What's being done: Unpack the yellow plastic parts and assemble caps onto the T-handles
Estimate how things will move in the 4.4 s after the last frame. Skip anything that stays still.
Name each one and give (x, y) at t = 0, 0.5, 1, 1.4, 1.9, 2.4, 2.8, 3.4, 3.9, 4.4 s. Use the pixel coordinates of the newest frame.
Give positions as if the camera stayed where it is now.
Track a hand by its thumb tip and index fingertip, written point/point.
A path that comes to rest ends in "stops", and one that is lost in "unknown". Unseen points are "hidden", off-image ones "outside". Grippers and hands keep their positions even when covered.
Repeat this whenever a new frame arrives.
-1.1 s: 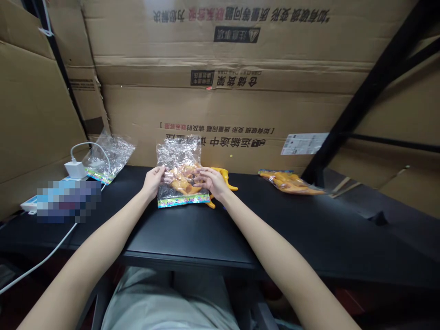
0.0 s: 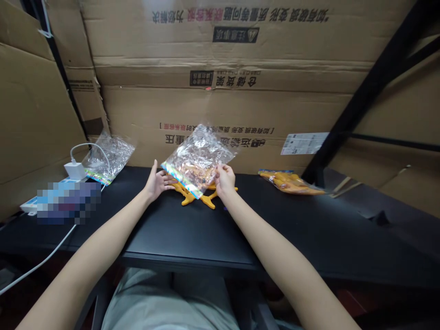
clear plastic bag with colorful header: (197, 162) (191, 160) (190, 160) (197, 162) (185, 158) (120, 149) (113, 157) (108, 158) stops
left hand: (160, 159)/(174, 173) (182, 178)/(183, 177) (182, 179)/(181, 182) (170, 175)/(163, 157) (165, 177)/(184, 166) (120, 170)/(127, 157) (132, 174)/(120, 166) (127, 171)/(128, 167) (126, 175)/(125, 171) (134, 174)/(132, 168)
right hand: (215, 161)/(219, 167) (209, 163)/(213, 170) (209, 162)/(212, 171) (211, 161)/(211, 166) (211, 160)/(209, 163) (203, 167)/(202, 169) (202, 168)/(200, 170) (184, 192)/(182, 185) (183, 198)/(177, 196) (187, 195)/(181, 196)

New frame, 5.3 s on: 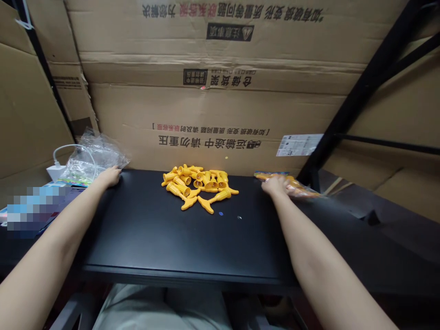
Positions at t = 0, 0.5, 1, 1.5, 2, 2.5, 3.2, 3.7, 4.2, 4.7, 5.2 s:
clear plastic parts bag with colorful header: (289, 185) (290, 185) (289, 188) (288, 189) (283, 188) (259, 172) (197, 171) (209, 164) (208, 147) (189, 110) (177, 172)
left hand: (120, 178)/(122, 174) (119, 179)/(126, 175) (116, 169)/(123, 168) (115, 168)/(111, 159) (117, 170)/(107, 164) (142, 167)/(144, 153) (185, 173)/(186, 165) (197, 155)/(198, 159) (196, 133)/(195, 136) (148, 122)/(163, 120) (164, 168)/(160, 170)

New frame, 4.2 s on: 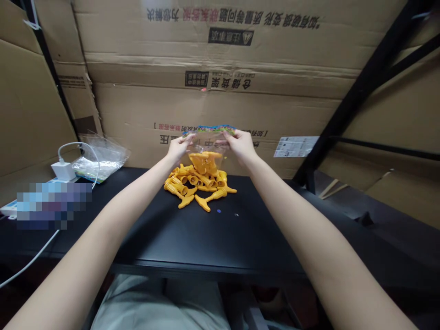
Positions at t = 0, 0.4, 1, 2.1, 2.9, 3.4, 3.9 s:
clear plastic parts bag with colorful header: (208, 147) (193, 114) (179, 169) (189, 179) (184, 182) (178, 182) (189, 172)
left hand: (197, 133)/(195, 136) (151, 122)/(165, 120) (165, 166)/(161, 168) (169, 164)/(164, 177) (170, 165)/(162, 173) (158, 164)/(158, 169) (167, 168)/(160, 157)
right hand: (220, 126)/(219, 133) (224, 132)/(207, 125) (200, 168)/(200, 169) (209, 162)/(213, 171) (200, 167)/(204, 173) (197, 171)/(199, 175) (210, 164)/(211, 169)

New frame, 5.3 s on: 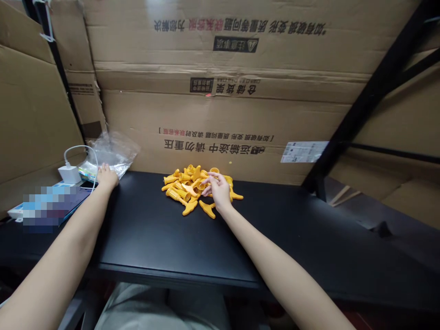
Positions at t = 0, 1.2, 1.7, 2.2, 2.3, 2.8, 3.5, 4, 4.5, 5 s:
clear plastic parts bag with colorful header: (110, 159) (102, 162) (101, 160) (103, 160) (101, 161) (103, 160) (110, 164) stops
left hand: (118, 177)/(112, 172) (123, 173)/(120, 168) (125, 163)/(114, 161) (122, 168)/(119, 164) (122, 170)/(117, 166) (125, 168)/(117, 165) (173, 193)/(178, 186) (177, 191)/(182, 188) (178, 177)/(177, 173) (172, 185)/(175, 175)
right hand: (208, 174)/(208, 174) (191, 193)/(187, 188) (183, 205)/(183, 195) (183, 205)/(182, 195) (183, 204)/(183, 195) (188, 197)/(189, 194) (187, 197)/(188, 192) (198, 183)/(194, 179) (188, 189)/(186, 182) (190, 190)/(187, 183)

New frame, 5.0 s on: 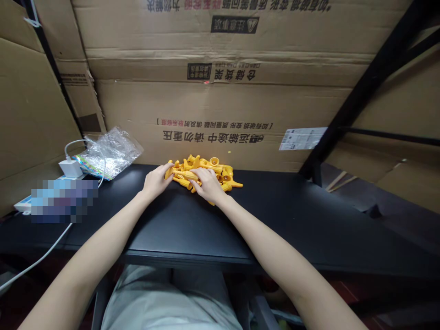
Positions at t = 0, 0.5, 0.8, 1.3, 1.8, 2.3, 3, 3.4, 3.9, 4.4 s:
yellow T-handle with metal screw: (170, 169) (172, 171) (173, 173) (173, 173) (172, 172) (171, 174) (167, 172) (161, 168) (160, 170) (148, 169)
short yellow plastic cap: hidden hidden hidden hidden hidden hidden (219, 161) (251, 170) (239, 166) (239, 166)
left hand: (173, 175)/(175, 166) (175, 178)/(174, 171) (176, 179)/(175, 171) (176, 179)/(175, 171) (174, 179)/(174, 171) (174, 179)/(173, 172) (168, 176)/(168, 172) (159, 177)/(164, 173) (157, 177)/(162, 173) (145, 177)/(149, 171)
right hand: (190, 180)/(187, 173) (192, 178)/(189, 171) (196, 177)/(191, 174) (195, 175)/(190, 173) (194, 177)/(190, 175) (192, 180)/(187, 173) (217, 163)/(216, 153) (248, 173)/(251, 166) (241, 177)/(239, 176) (238, 175)/(235, 172)

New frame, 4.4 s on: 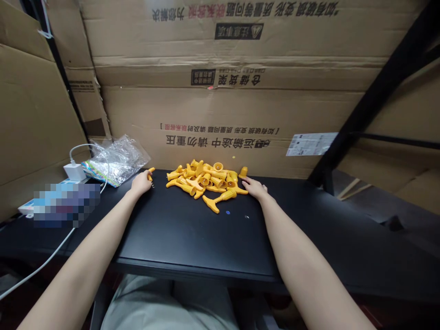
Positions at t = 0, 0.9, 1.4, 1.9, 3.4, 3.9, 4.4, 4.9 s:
clear plastic parts bag with colorful header: (117, 160) (108, 159) (116, 161) (104, 161) (101, 159) (102, 159) (112, 165) (112, 165)
yellow T-handle with metal screw: (151, 173) (150, 174) (152, 173) (137, 169) stops
long yellow plastic cap: hidden hidden hidden hidden (239, 186) (247, 163) (215, 166) (200, 171)
left hand: (147, 182)/(152, 175) (135, 174)/(135, 174) (153, 177)/(147, 177) (136, 172)/(133, 170) (132, 168)/(128, 171) (136, 168)/(132, 169) (195, 177)/(195, 162) (184, 177)/(185, 169)
right hand: (243, 181)/(240, 178) (245, 184)/(242, 181) (245, 184)/(243, 181) (245, 184)/(243, 181) (234, 182)/(237, 179) (242, 169)/(245, 163) (202, 169)/(204, 165) (197, 174)/(201, 168)

